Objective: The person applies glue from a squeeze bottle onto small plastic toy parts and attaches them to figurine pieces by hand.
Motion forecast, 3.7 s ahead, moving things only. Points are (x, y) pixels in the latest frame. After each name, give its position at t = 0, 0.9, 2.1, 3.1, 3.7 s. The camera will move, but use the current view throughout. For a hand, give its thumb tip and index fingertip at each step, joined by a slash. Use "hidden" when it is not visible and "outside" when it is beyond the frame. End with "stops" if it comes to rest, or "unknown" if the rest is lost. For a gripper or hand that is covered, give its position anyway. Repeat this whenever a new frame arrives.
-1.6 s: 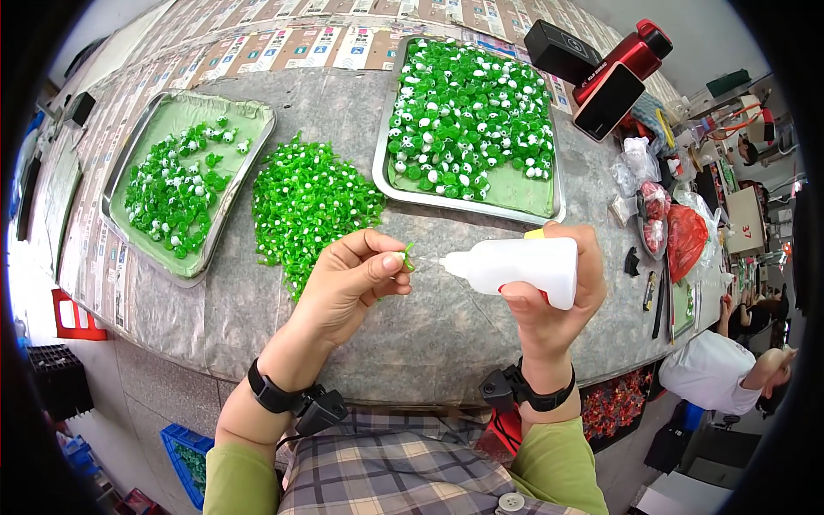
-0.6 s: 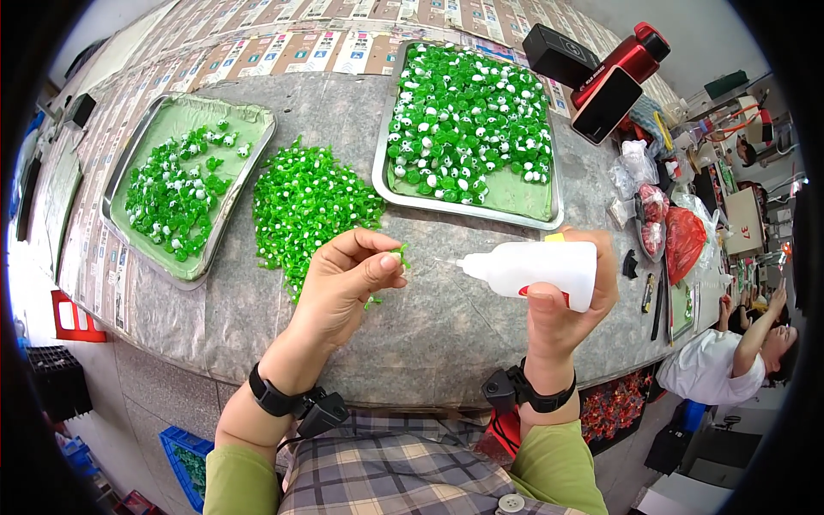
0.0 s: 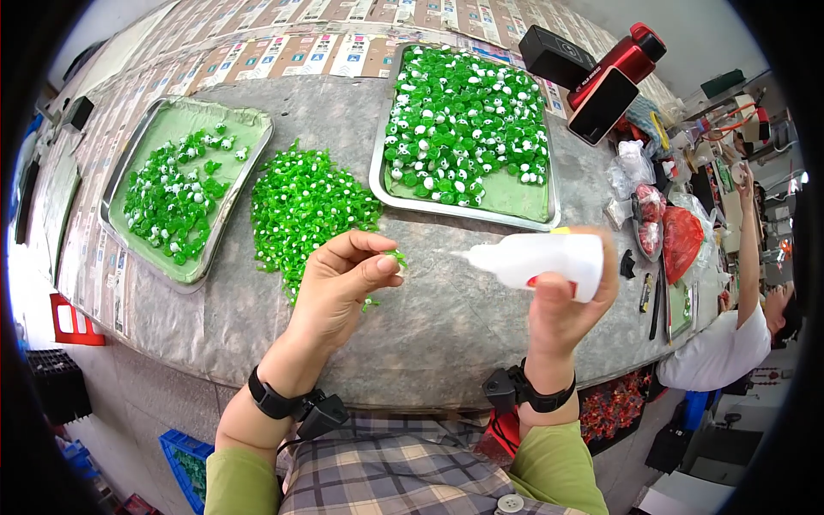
white squeeze glue bottle: (543, 263) (576, 257) stops
small green plastic sprig: (398, 260) (387, 256) (403, 260) (407, 274) hidden
left hand: (386, 258)/(389, 245) (376, 253)/(378, 242) (387, 258)/(391, 248) (402, 280)/(400, 270) (193, 207)/(219, 178)
right hand: (544, 288)/(565, 236) (580, 204)/(592, 190) (430, 268)/(426, 243) (428, 273)/(413, 257) (380, 304)/(386, 291)

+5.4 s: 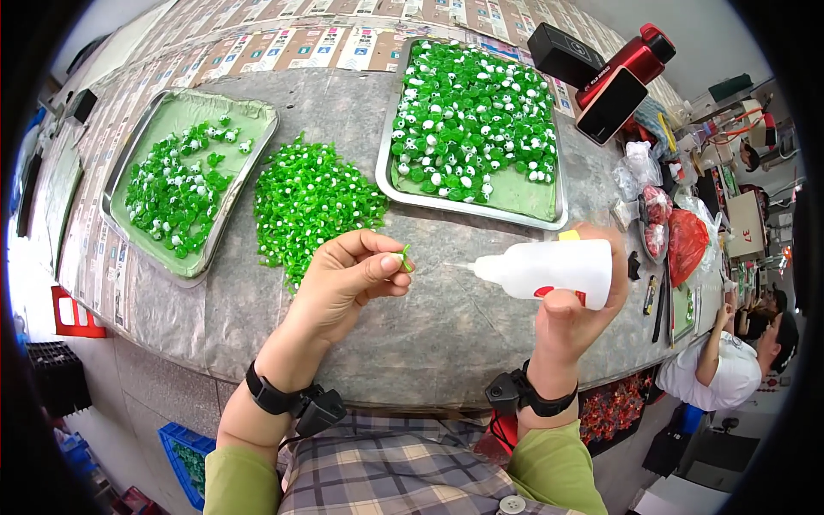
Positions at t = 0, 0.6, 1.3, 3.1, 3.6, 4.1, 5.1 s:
white squeeze glue bottle: (551, 270) (515, 275) (534, 279) (587, 249) stops
small green plastic sprig: (406, 259) (407, 259) (406, 260) (398, 252) (410, 260) (402, 254) (418, 274)
panda figurine with green base: hidden hidden hidden hidden (427, 252) (432, 254) (427, 271)
left hand: (391, 257)/(397, 250) (391, 257)/(397, 250) (392, 256)/(397, 249) (385, 250)/(389, 242) (395, 257)/(402, 248) (389, 252)/(393, 242) (412, 280)/(410, 270)
right hand: (528, 306)/(577, 244) (474, 300)/(529, 247) (500, 305)/(552, 254) (495, 189)/(505, 187) (439, 256)/(432, 234) (439, 267)/(439, 241) (436, 279)/(426, 253)

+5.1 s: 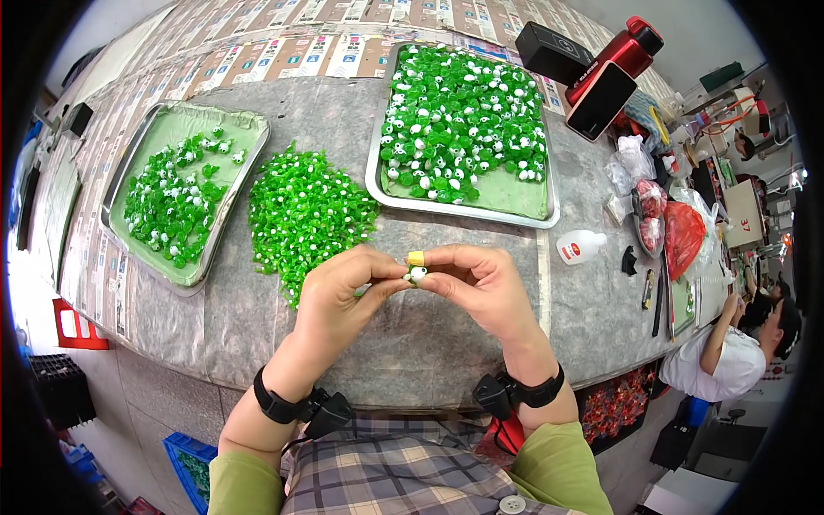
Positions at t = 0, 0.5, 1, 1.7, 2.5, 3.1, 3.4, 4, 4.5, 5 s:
bunch of green plastic sprigs: hidden (287, 281) (292, 277) (386, 287) (413, 280) stops
small green plastic sprig: hidden hidden hidden hidden hidden hidden hidden (432, 261) (419, 275) (391, 257)
left hand: (402, 283)/(400, 272) (383, 266)/(382, 256) (165, 222)/(182, 189) (241, 210)/(271, 191) (422, 306)/(420, 303) (403, 279)/(407, 272) (399, 275)/(408, 266) (403, 281)/(412, 262) (410, 290)/(418, 273) (385, 258)/(382, 247)
right hand: (427, 281)/(416, 256) (426, 268)/(413, 250) (312, 342)/(293, 318) (418, 297)/(420, 271) (450, 278)/(451, 266) (441, 282)/(445, 263) (471, 250)/(474, 238) (455, 263)/(459, 250) (433, 274)/(427, 270) (596, 252)/(611, 234)

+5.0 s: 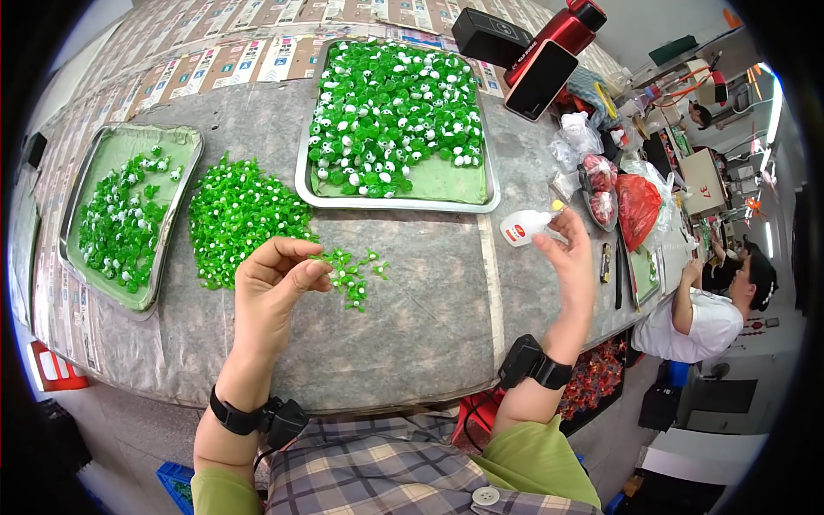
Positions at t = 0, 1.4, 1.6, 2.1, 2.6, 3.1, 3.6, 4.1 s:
white squeeze glue bottle: (524, 227) (430, 270) (428, 271) (433, 259) (433, 268) (521, 195) (529, 219) (519, 221)
right hand: (543, 232)/(558, 212) (391, 307)/(447, 240) (389, 309)/(445, 240) (396, 291)/(452, 230) (400, 299)/(451, 242) (528, 208)/(543, 181) (526, 224)/(540, 201) (412, 189)/(418, 169)

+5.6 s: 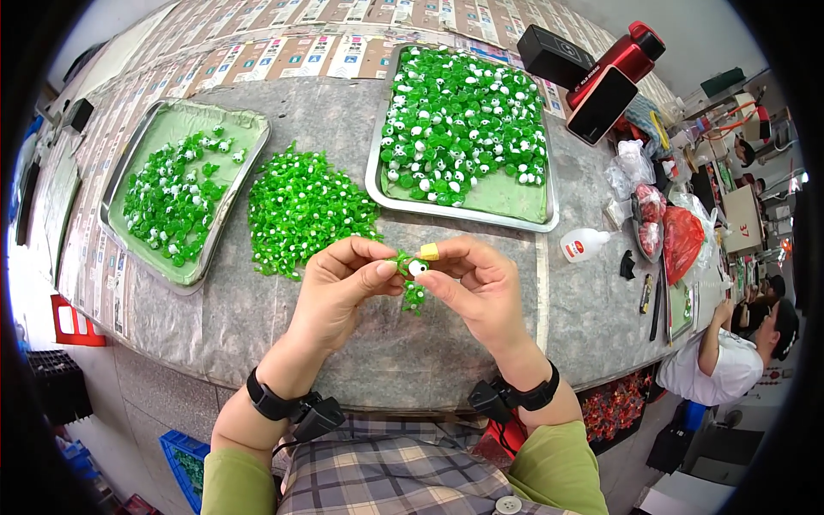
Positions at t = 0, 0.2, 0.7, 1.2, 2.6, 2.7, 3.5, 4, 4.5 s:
white squeeze glue bottle: (582, 245) (582, 245) (582, 245) (582, 245) (582, 242) (596, 231) (520, 277) (510, 276) (518, 269)
small green plastic sprig: (399, 263) (401, 265) (407, 277) (351, 234) hidden hidden hidden hidden hidden
panda figurine with green base: (417, 268) (416, 267) (418, 274) (357, 229) hidden hidden hidden hidden hidden
left hand: (383, 263)/(387, 253) (390, 269)/(391, 260) (401, 283)/(398, 273) (345, 237)/(347, 233) (388, 260)/(394, 252) (387, 261)/(394, 250) (385, 261)/(392, 257) (388, 265)/(394, 263) (388, 262)/(392, 265)
right hand: (427, 279)/(428, 254) (426, 279)/(426, 257) (427, 279)/(416, 257) (449, 256)/(442, 243) (577, 247)/(584, 235) (587, 236)/(595, 219) (480, 314)/(536, 252) (476, 306)/(527, 254) (492, 294)/(535, 250)

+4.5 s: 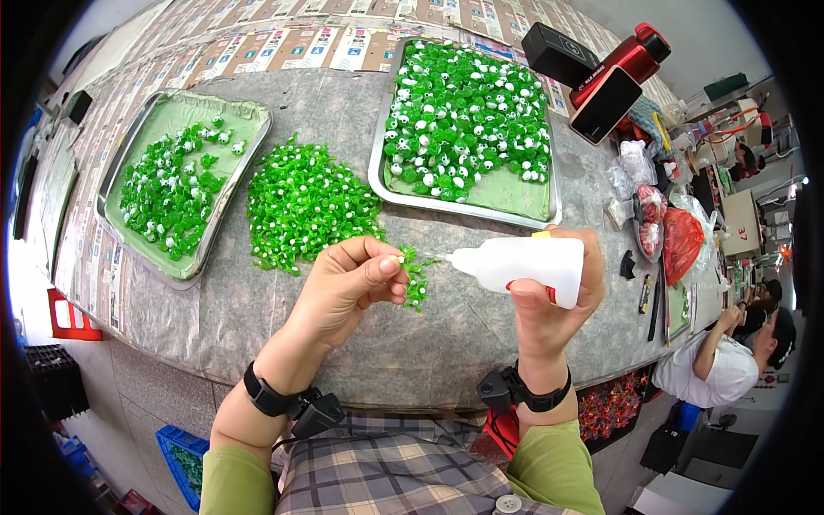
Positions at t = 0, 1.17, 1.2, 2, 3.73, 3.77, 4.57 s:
white squeeze glue bottle: (525, 267) (610, 217) (609, 219) (583, 250) stops
small green plastic sprig: (404, 259) (397, 254) (397, 253) (391, 249) (407, 262) (407, 262) (413, 275)
left hand: (391, 257)/(394, 260) (388, 254)/(390, 242) (386, 253)/(388, 242) (377, 249)/(379, 238) (398, 265)/(399, 255) (398, 265)/(399, 256) (408, 281)/(404, 270)
right hand: (499, 292)/(542, 248) (608, 230)/(617, 209) (610, 226)/(620, 205) (481, 202)/(486, 186) (433, 273)/(432, 252) (434, 273)/(433, 253) (434, 276)/(420, 256)

